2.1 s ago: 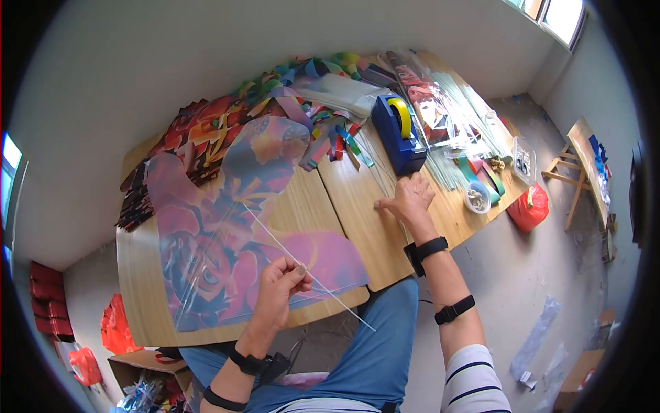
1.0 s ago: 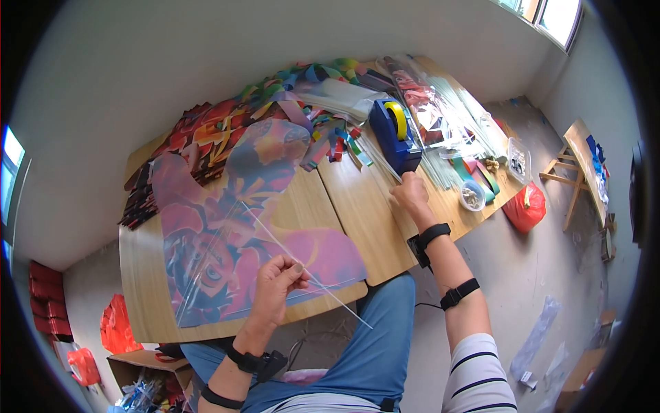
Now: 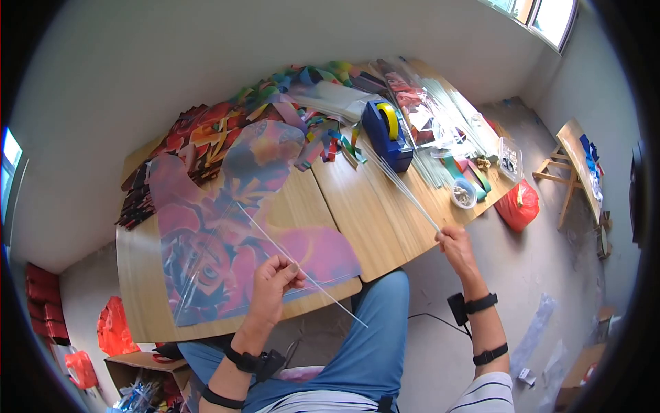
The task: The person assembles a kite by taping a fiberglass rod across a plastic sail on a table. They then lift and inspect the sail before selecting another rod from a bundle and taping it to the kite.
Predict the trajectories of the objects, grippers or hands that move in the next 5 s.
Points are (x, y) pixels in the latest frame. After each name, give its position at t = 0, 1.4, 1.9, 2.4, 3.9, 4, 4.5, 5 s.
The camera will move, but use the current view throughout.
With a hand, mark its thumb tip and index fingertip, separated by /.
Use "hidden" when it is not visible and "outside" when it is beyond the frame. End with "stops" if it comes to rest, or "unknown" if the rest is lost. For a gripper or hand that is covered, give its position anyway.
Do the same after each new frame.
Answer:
thin white fiberglass rod: (300, 269) (320, 264) (319, 264) (324, 267) stops
small bunch of white rods: (400, 186) (447, 193) (444, 199) (454, 205) (445, 211) (443, 210) (470, 203) (480, 227)
left hand: (294, 264)/(295, 267) (315, 257)/(316, 262) (314, 257)/(315, 262) (319, 260)/(319, 264) stops
right hand: (439, 236)/(438, 242) (460, 233)/(459, 237) (452, 224)/(450, 226) (464, 243)/(463, 246) (454, 246)/(452, 248) (451, 239)/(449, 240) (468, 237)/(464, 239) (478, 277)/(476, 277)

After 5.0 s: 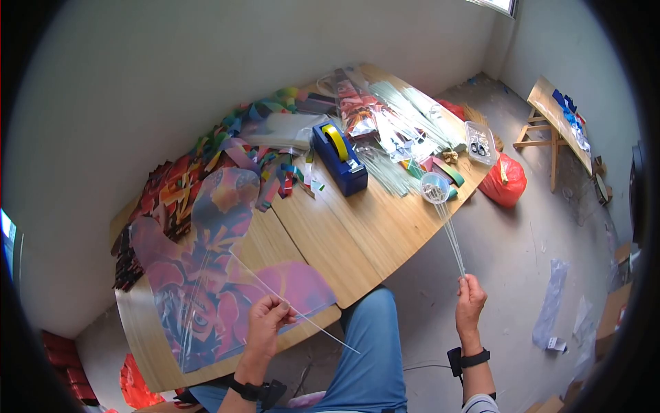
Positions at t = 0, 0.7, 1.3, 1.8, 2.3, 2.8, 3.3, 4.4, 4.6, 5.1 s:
thin white fiberglass rod: (290, 306) (295, 286) (349, 232) (390, 242) (385, 229) (358, 185) (394, 238) (357, 213) (342, 218) (342, 218)
strip of clear tape: hidden (355, 161) (357, 165) (399, 243) (397, 236) (409, 227) (403, 238) (403, 243) (402, 249) (347, 281)
left hand: (284, 301)/(285, 304) (288, 278)/(290, 282) (344, 221)/(344, 226) (387, 232)/(385, 236) (386, 224)/(384, 228) (361, 185)/(360, 189) (396, 235)/(393, 240) (361, 176)/(355, 177) (364, 180)/(354, 180) (263, 251)/(272, 216)
right hand: (462, 280)/(460, 280) (363, 162)/(366, 164) (371, 160)/(375, 165) (443, 299)/(444, 300) (448, 298)/(447, 299) (462, 299)/(462, 299) (449, 309)/(449, 304) (441, 306)/(442, 301) (438, 312)/(438, 308) (414, 331)/(414, 328)

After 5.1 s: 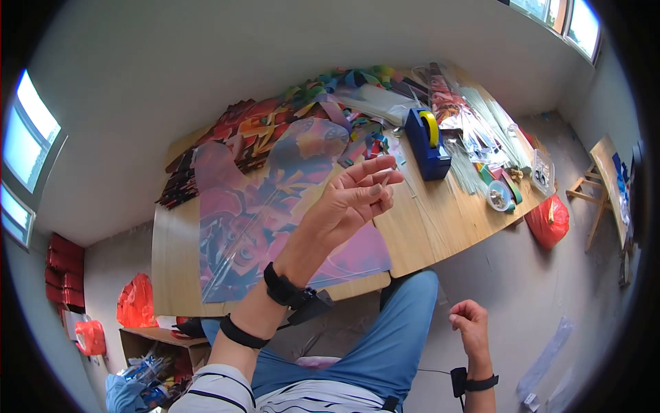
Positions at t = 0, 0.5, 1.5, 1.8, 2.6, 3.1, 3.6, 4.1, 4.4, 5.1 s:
strip of clear tape: (425, 243) (307, 281) (250, 299) (242, 298) (246, 300) (273, 291) (293, 285) (301, 283) (308, 282) (309, 282)
left hand: (382, 184)/(392, 159) (203, 254)/(200, 232) (182, 296)/(174, 288) (178, 296)/(166, 287) (176, 296)/(170, 293) (210, 294)/(201, 287) (232, 291)/(224, 286) (240, 289)/(232, 286) (245, 292)/(238, 287) (245, 292)/(237, 287)
right hand: (451, 317)/(453, 313) (400, 312)/(400, 309) (352, 310)/(350, 307) (345, 304)/(341, 300) (350, 303)/(350, 298) (359, 275)/(359, 275) (374, 265)/(370, 255) (383, 262)/(382, 259) (387, 262)/(388, 260) (387, 262)/(388, 254)

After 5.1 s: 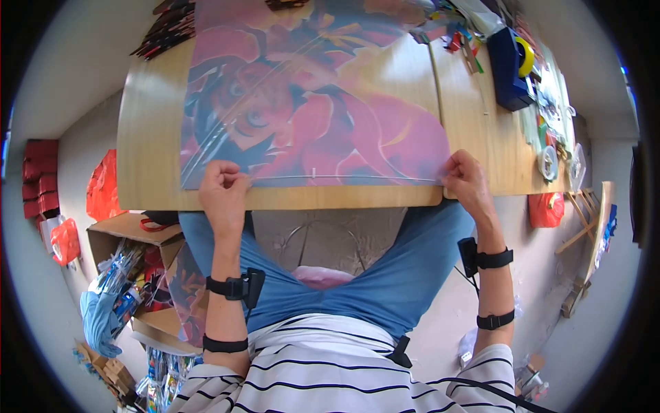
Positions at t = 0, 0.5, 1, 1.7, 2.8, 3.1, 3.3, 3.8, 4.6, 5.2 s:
strip of clear tape: (349, 178) (346, 176) (345, 176) (346, 176) (349, 176) (348, 176) (347, 175) (347, 176) (331, 177) (344, 177)
left hand: (246, 178)/(236, 169) (250, 178)/(239, 171) (247, 177)/(238, 168) (248, 178)/(238, 171) (248, 178)/(238, 171) (248, 178)/(238, 171) (247, 179)/(237, 173) (247, 179)/(236, 173) (279, 215)/(282, 178) (282, 219)/(286, 178)
right hand: (446, 178)/(450, 168) (448, 179)/(451, 170) (448, 180)/(451, 172) (446, 179)/(450, 170) (448, 174)/(448, 167) (449, 174)/(448, 166) (448, 173)/(448, 164) (449, 182)/(456, 176) (289, 229)/(298, 176) (391, 208)/(419, 172)

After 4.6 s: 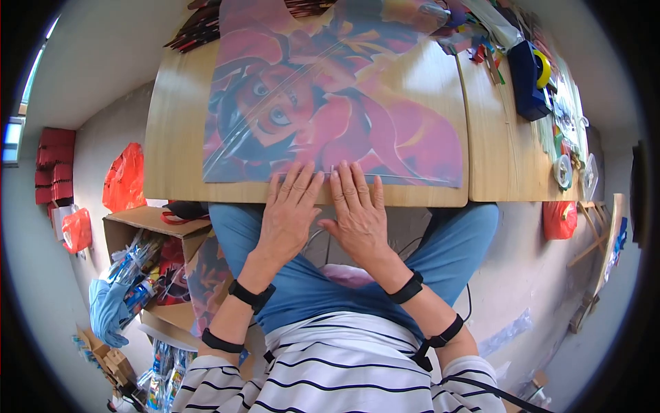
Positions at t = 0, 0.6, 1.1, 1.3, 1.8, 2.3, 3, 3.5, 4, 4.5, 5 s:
strip of clear tape: (366, 176) (378, 177) (376, 177) (380, 177) (379, 176) (381, 177) (385, 176) (381, 176) stops
left hand: (313, 211)/(320, 174) (316, 215)/(324, 174) (441, 180)/(445, 173) (447, 179)/(452, 172) (451, 176)/(455, 175) (447, 173)/(449, 168) (445, 171)/(447, 169) (442, 170)/(445, 167) (439, 169)/(443, 166) (438, 162)/(443, 155) (438, 167)/(444, 155)
right hand: (322, 225)/(335, 173) (420, 208)/(447, 175) (466, 186)/(470, 185) (463, 184)/(467, 184) (463, 183)/(465, 183) (463, 183)/(465, 183) (463, 183)/(465, 182) (456, 181)/(457, 179) (455, 182)/(456, 182) (453, 180)/(456, 179) (450, 180)/(456, 180)

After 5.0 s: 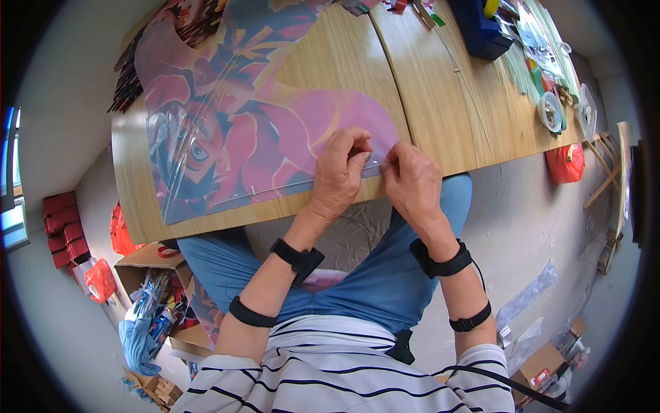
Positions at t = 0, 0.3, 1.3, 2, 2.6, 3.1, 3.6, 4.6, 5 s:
strip of clear tape: (295, 185) (295, 185) (295, 185) (295, 184) (294, 184) (288, 188) (275, 192) (282, 189) (281, 188)
pink printed plastic kite sail: (233, 99) (233, 99) (233, 99) (233, 99) (233, 99) (228, 98) (219, 100) stops
left hand: (364, 153)/(365, 139) (360, 157)/(365, 146) (368, 162)/(360, 152) unknown
right hand: (387, 163)/(395, 161) (388, 163)/(395, 161) (392, 167)/(396, 162) (387, 171)/(395, 166) (398, 159)/(406, 163) (293, 239)/(296, 189) (310, 203)/(324, 159) (387, 157)/(394, 148) (390, 156)/(394, 146)

